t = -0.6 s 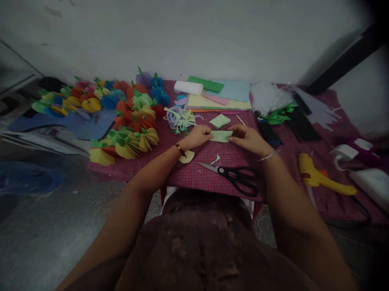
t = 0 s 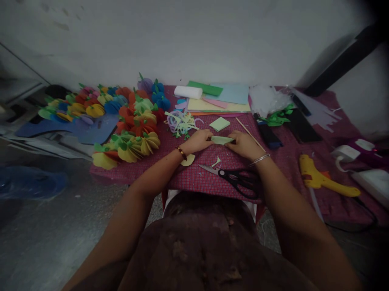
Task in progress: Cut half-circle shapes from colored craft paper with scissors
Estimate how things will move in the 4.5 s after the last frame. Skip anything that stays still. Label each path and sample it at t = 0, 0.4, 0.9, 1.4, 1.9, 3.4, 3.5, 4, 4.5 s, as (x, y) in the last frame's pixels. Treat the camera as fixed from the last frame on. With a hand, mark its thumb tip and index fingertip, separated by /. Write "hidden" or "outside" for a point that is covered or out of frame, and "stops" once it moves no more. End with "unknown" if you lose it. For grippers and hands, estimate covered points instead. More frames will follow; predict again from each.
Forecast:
light green craft paper piece: (221, 140) (225, 129) (213, 129) (192, 129) (187, 140) (211, 134) (200, 137) (202, 159) (206, 164)
black-handled scissors: (232, 178) (232, 178) (232, 178) (232, 178) (237, 176) (236, 166) (236, 166) (241, 165) (240, 170)
left hand: (212, 142)/(210, 143) (220, 139)/(218, 141) (217, 132)/(215, 130) (193, 131)/(194, 126) (189, 140)/(192, 139) (215, 136)/(216, 127) (207, 139)/(208, 128) (205, 162)/(207, 156) (209, 168)/(212, 162)
right hand: (226, 144)/(228, 145) (227, 134)/(225, 133) (230, 141)/(230, 142) (247, 181)/(231, 172) (245, 184)/(232, 169) (246, 159)/(241, 147) (246, 164)/(240, 157) (248, 174)/(238, 156) unknown

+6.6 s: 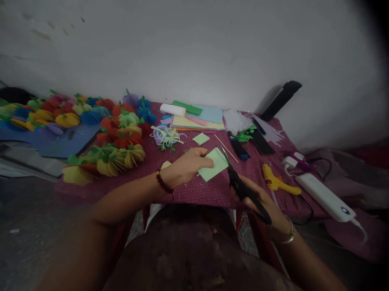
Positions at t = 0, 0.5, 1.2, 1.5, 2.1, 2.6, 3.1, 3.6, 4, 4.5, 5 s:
light green craft paper piece: (213, 164) (213, 165) (217, 168) (219, 169) (217, 169) (217, 170) (218, 173) (219, 177) stops
black-handled scissors: (237, 181) (237, 182) (244, 187) (245, 187) (242, 188) (243, 190) (243, 191) stops
left hand: (216, 167)/(216, 167) (215, 168)/(216, 164) (220, 171)/(222, 166) (221, 171)/(224, 167) (220, 172)/(221, 167) (219, 173)/(221, 169) (219, 177)/(222, 173) (222, 181)/(224, 177) stops
right hand: (244, 199)/(231, 176) (251, 197)/(231, 179) (255, 202)/(235, 181) (254, 202)/(236, 184) (248, 200)/(233, 183) (248, 203)/(234, 190) (258, 208)/(235, 186) (255, 208)/(234, 186) (253, 207)/(234, 186) (255, 207)/(235, 187) (248, 206)/(232, 187)

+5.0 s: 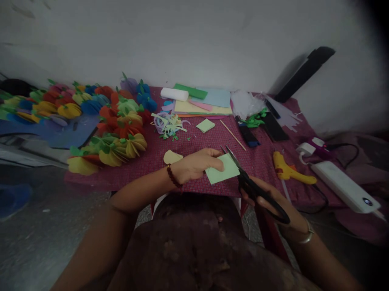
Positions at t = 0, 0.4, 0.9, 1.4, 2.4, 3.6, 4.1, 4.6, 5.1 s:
light green craft paper piece: (223, 168) (222, 167) (219, 168) (217, 168) (195, 146) (211, 144) (192, 127) (188, 131) (181, 127)
black-handled scissors: (248, 184) (247, 183) (248, 184) (249, 186) (244, 170) (249, 165) (227, 167) (229, 168) (212, 166)
left hand: (224, 171)/(228, 167) (222, 172)/(227, 168) (219, 172)/(226, 170) (218, 173)/(226, 168) (197, 154)/(201, 153) (218, 148)/(213, 144) (198, 129)/(195, 126) (192, 130)/(189, 127) (187, 127)/(184, 124)
right hand: (255, 197)/(238, 177) (253, 198)/(239, 179) (253, 200)/(240, 179) (253, 199)/(239, 179) (244, 180)/(237, 162) (211, 150)/(211, 148) (235, 177)/(230, 166) (229, 180)/(221, 169) (214, 173)/(204, 160)

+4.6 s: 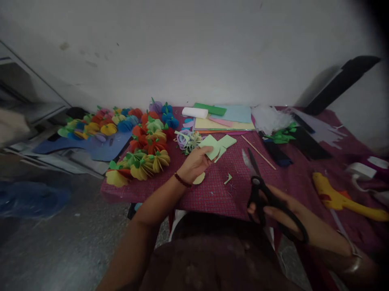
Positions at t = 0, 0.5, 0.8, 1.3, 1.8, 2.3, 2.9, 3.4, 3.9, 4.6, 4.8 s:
light green craft paper piece: (212, 149) (206, 145) (209, 147) (217, 157) (221, 159) (219, 159) (220, 161) (220, 164) (226, 171) (228, 173) (228, 173)
black-handled scissors: (260, 191) (239, 187) (236, 184) (234, 182) (237, 183) (239, 181) (244, 186) (248, 191) stops
left hand: (216, 148)/(213, 145) (213, 145)/(208, 142) (216, 148)/(212, 146) (224, 159)/(221, 155) (227, 161)/(223, 158) (229, 159)/(224, 153) (229, 163)/(226, 158) (226, 169)/(226, 163) (232, 175)/(232, 171) (235, 177)/(234, 175) (235, 177)/(234, 175)
right hand: (262, 205)/(249, 191) (243, 195)/(230, 180) (239, 195)/(228, 187) (235, 192)/(225, 177) (237, 190)/(228, 178) (240, 191)/(232, 182) (242, 196)/(235, 182) (248, 202)/(239, 187) (252, 201)/(239, 188) (252, 202)/(240, 193) (251, 202)/(242, 201)

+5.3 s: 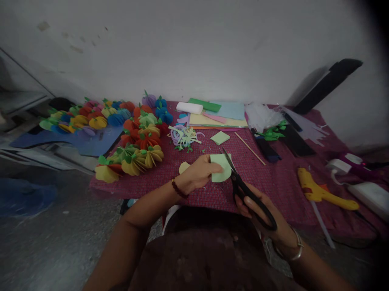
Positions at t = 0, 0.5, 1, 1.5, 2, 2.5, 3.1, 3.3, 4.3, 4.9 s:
light green craft paper piece: (221, 168) (222, 168) (219, 171) (215, 176) (214, 181) (218, 182) (218, 185) (218, 185) (219, 169) (210, 168)
black-handled scissors: (240, 187) (243, 189) (247, 192) (249, 197) (249, 197) (249, 196) (251, 196) (252, 196) (257, 182) (248, 180)
left hand: (227, 172)/(227, 168) (226, 173)/(227, 171) (222, 178)/(227, 177) (217, 183)/(222, 181) (216, 188)/(219, 186) (220, 190)/(223, 189) (220, 192)/(224, 190) (220, 193)/(224, 191) (225, 172)/(220, 170) (213, 173)/(214, 170)

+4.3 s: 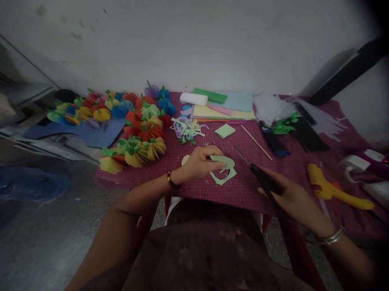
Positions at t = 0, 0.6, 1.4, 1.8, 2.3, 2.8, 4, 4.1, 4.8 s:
light green craft paper piece: (222, 162) (213, 161) (204, 130) (215, 142) (200, 154) (201, 153) (211, 150) (213, 149) (225, 136)
black-handled scissors: (261, 177) (252, 175) (246, 174) stops
yellow paper half-circle: (185, 160) (185, 160) (185, 160) (185, 160) (185, 160) (185, 160) (191, 164) (188, 160) (216, 140)
left hand: (228, 166)/(223, 163) (216, 166)/(217, 163) (210, 131)/(204, 129) (218, 139)/(216, 137) (198, 129)/(194, 131) (195, 136)/(193, 139) (187, 165)/(188, 167) (189, 160)/(186, 163) (211, 139)/(209, 143)
right hand: (257, 187)/(255, 167) (256, 184)/(251, 165) (240, 157)/(237, 152) (215, 143)/(222, 143) (202, 152)/(205, 153) (206, 152)/(204, 148) (212, 150)/(215, 146) unknown

